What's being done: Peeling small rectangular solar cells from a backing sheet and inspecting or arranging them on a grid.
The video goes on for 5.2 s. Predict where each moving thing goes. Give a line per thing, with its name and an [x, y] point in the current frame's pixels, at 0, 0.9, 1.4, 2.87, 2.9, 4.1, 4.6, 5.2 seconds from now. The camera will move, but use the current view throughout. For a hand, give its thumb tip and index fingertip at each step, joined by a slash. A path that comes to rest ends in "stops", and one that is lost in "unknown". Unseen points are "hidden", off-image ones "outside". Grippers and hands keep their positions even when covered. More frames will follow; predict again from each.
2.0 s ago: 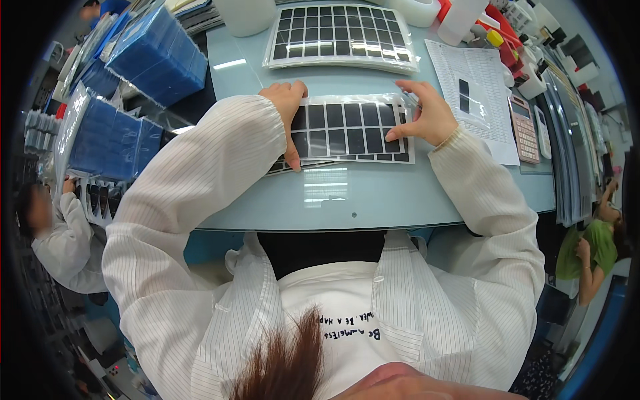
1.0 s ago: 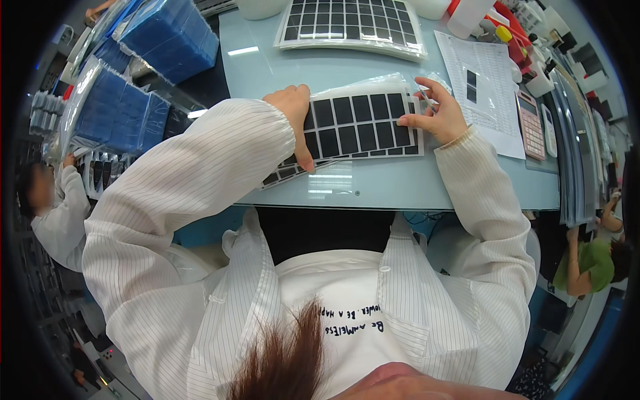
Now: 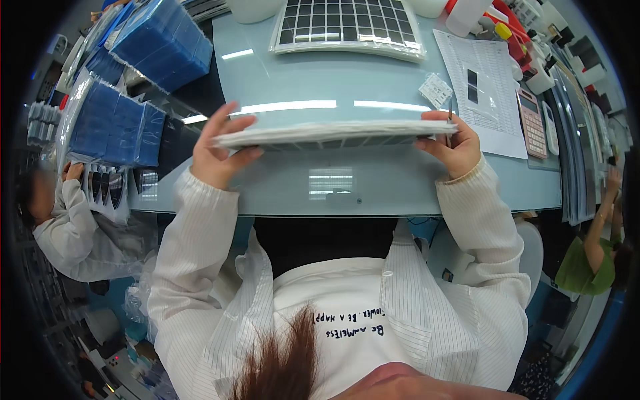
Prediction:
stack of two-row solar cell sheets: [335, 135] [334, 85] [338, 83] stops
small craft knife: [450, 112] hidden hidden [454, 72] [451, 72] [472, 174] [286, 214] [272, 218]
small white label: [435, 90] [436, 91] [436, 92] [494, 74] [494, 74] hidden hidden hidden
solar cell grid sheet: [347, 22] [347, 22] [347, 22] [355, 22] [355, 22] [331, 215] [325, 210] [314, 210]
left hand: [263, 152]/[236, 102] [278, 83]/[246, 59] [316, 114]/[331, 85] [308, 47]/[311, 42] [307, 47]/[310, 42] [271, 233]/[277, 228] [277, 231]/[286, 228] [281, 233]/[289, 228]
right hand: [417, 152]/[420, 120] [395, 87]/[411, 88] [432, 95]/[446, 69] [445, 72]/[444, 74] [441, 74]/[439, 77] [451, 186]/[451, 163] [319, 218]/[294, 206] [302, 224]/[277, 211]

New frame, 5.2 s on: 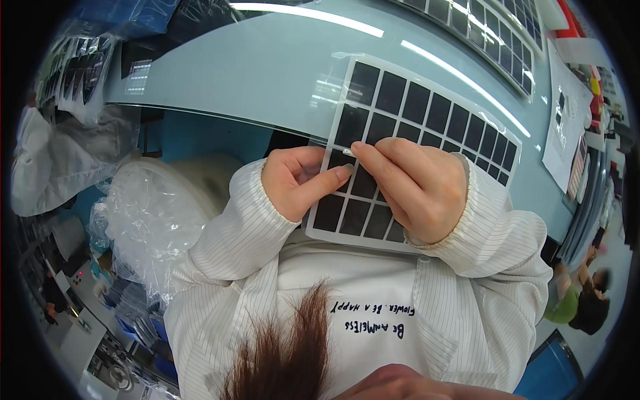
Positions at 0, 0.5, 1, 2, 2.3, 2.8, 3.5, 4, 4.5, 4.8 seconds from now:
small craft knife: [348, 152] [339, 148] [413, 174] [512, 213] [503, 228] [540, 144] [514, 128] [529, 129] [513, 122] [516, 121]
solar cell grid sheet: [410, 160] [408, 156] [413, 169] [402, 210] [404, 269] [450, 156] [437, 143] [443, 150] [427, 132] [441, 133]
left hand: [344, 173]/[349, 167] [344, 173]/[349, 170] [343, 175]/[344, 179] [329, 176]/[329, 172] [345, 260]/[356, 249] [355, 107]/[342, 45] [347, 98]/[347, 38] [357, 118]/[349, 97] [325, 83]/[321, 64] [329, 122]/[339, 73]
right hand: [388, 173]/[367, 146] [383, 184]/[357, 143] [449, 196]/[432, 171] [519, 226]/[520, 217] [481, 253]/[491, 228] [529, 163]/[526, 158] [501, 143]/[503, 142] [515, 144]/[517, 143] [502, 135]/[503, 134] [503, 133]/[503, 134]

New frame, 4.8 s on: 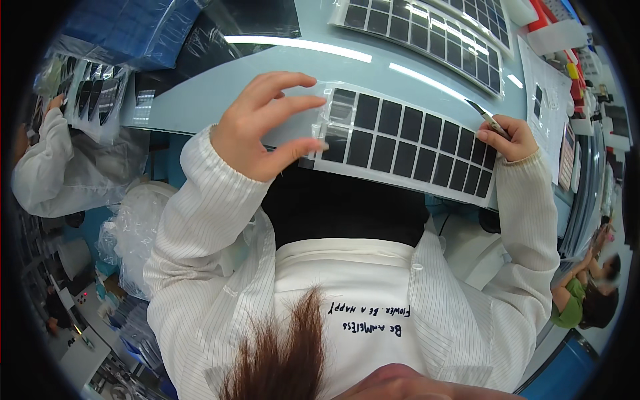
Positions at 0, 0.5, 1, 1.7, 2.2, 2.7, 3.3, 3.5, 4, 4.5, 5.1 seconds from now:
small craft knife: [490, 121] [489, 126] [494, 123] [423, 205] [440, 202] [412, 230] [506, 200] [510, 212] [495, 136] [502, 166] [509, 152]
solar cell grid sheet: [412, 141] [409, 139] [407, 140] [406, 149] [426, 141] [430, 152] [429, 164] [415, 161] [422, 168] [420, 184] [431, 176]
two-row solar cell half sheet: hidden hidden hidden [406, 152] [426, 152] [433, 163] [435, 174] [422, 171] [430, 177] [423, 187] hidden
left hand: [312, 141]/[315, 99] [310, 180]/[322, 127] [306, 163]/[318, 130] [316, 182]/[327, 160] [328, 181]/[335, 179] [353, 212]/[360, 214] [345, 184]/[348, 199] [320, 207]/[328, 217] [333, 225]/[336, 232] [337, 216]/[342, 223] [361, 202]/[362, 219]
right hand: [479, 135]/[480, 136] [478, 138]/[482, 141] [482, 137]/[483, 134] [432, 192]/[429, 173] [436, 198]/[437, 171] [414, 207]/[418, 196] [491, 188]/[485, 184] [495, 201]/[478, 207] [479, 130]/[508, 113] [487, 151]/[506, 137] [501, 145]/[514, 134]

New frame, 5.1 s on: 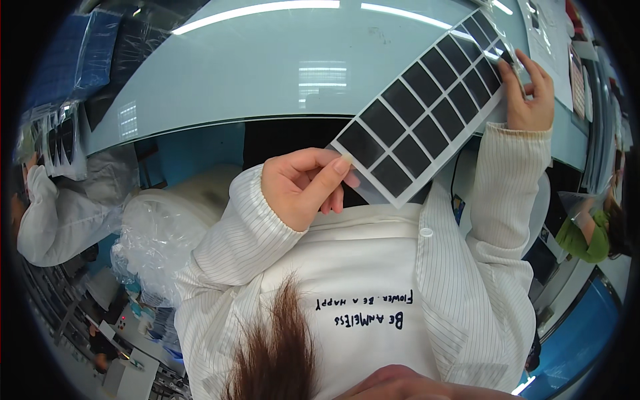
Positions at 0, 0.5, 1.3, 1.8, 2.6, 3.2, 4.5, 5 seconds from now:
small craft knife: [518, 75] [423, 159] [365, 163] [367, 163] [379, 180] [374, 185] [482, 130] [414, 94]
solar cell grid sheet: [428, 111] [428, 111] [427, 108] [427, 111] [434, 122] [438, 129] [402, 105] [358, 46]
two-row solar cell half sheet: hidden hidden hidden hidden hidden hidden [407, 97] [369, 25]
clear film offcut strip: hidden hidden hidden hidden hidden [358, 188] [283, 147] [169, 150]
left hand: [343, 158]/[350, 177] [336, 162]/[340, 166] [330, 156]/[333, 164] [332, 157]/[335, 164] [336, 164]/[342, 169] [354, 142]/[349, 143] [299, 86]/[287, 83] [142, 93]/[138, 66]
right hand: [508, 67]/[521, 54] [439, 169]/[433, 150] [397, 188]/[385, 171] [398, 186]/[386, 171] [402, 196]/[404, 201] [400, 201]/[398, 200] [497, 150]/[495, 134] [411, 114]/[417, 80]

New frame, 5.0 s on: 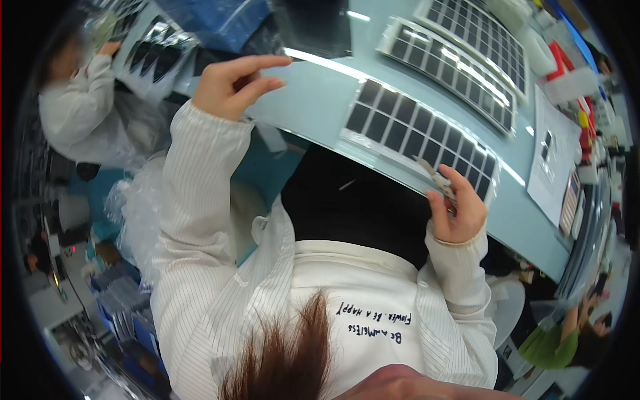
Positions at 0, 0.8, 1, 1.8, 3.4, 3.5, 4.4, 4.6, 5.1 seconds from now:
small craft knife: [440, 180] [466, 177] [504, 176] [544, 203] [517, 217] [513, 216] [513, 146] [511, 133] [529, 135]
solar cell grid sheet: [420, 135] [420, 135] [420, 135] [426, 158] [412, 167] [413, 168] [470, 81] stops
two-row solar cell half sheet: [426, 124] [426, 124] [426, 124] [426, 124] [454, 152] [456, 153] [462, 80] hidden hidden
left hand: [277, 84]/[284, 63] [142, 215]/[133, 207] [139, 168]/[134, 161] [373, 175]/[393, 168] [347, 166]/[400, 138] [343, 165]/[399, 140] [405, 76]/[429, 51] [394, 70]/[408, 50] [450, 44]/[461, 22]
right hand: [433, 192]/[445, 171] [460, 180]/[464, 167] [496, 186]/[496, 179] [533, 203]/[533, 205] [493, 210]/[513, 195] [489, 213]/[512, 195] [496, 140]/[509, 125] [495, 140]/[512, 123] [515, 127]/[527, 121]

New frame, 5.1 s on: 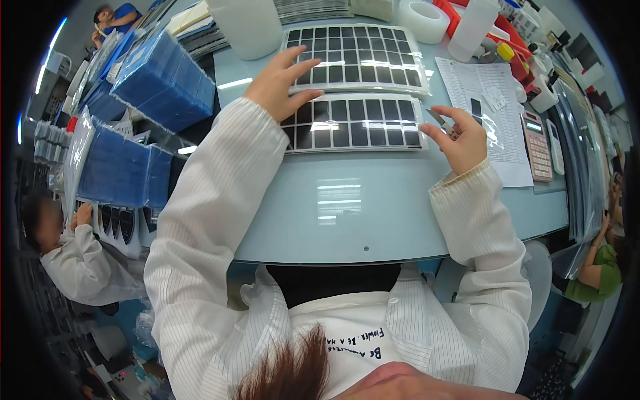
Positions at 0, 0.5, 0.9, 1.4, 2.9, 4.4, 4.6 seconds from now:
small craft knife: [444, 124] [439, 127] [441, 144] [444, 169] [281, 261] [356, 264] [381, 262]
solar cell grid sheet: [353, 57] [349, 58] [346, 42] [342, 209] [340, 250] [335, 256] [340, 256]
left hand: [316, 93]/[315, 61] [323, 91]/[325, 78] [303, 61]/[312, 54] [306, 293]/[290, 282] [280, 276]/[289, 271] [276, 275]/[282, 277] [274, 274]/[280, 276]
right hand: [423, 128]/[435, 109] [419, 130]/[429, 114] [445, 100]/[430, 110] [411, 188]/[407, 182] [305, 265]/[285, 257] [372, 268]/[362, 263] [396, 266]/[394, 265]

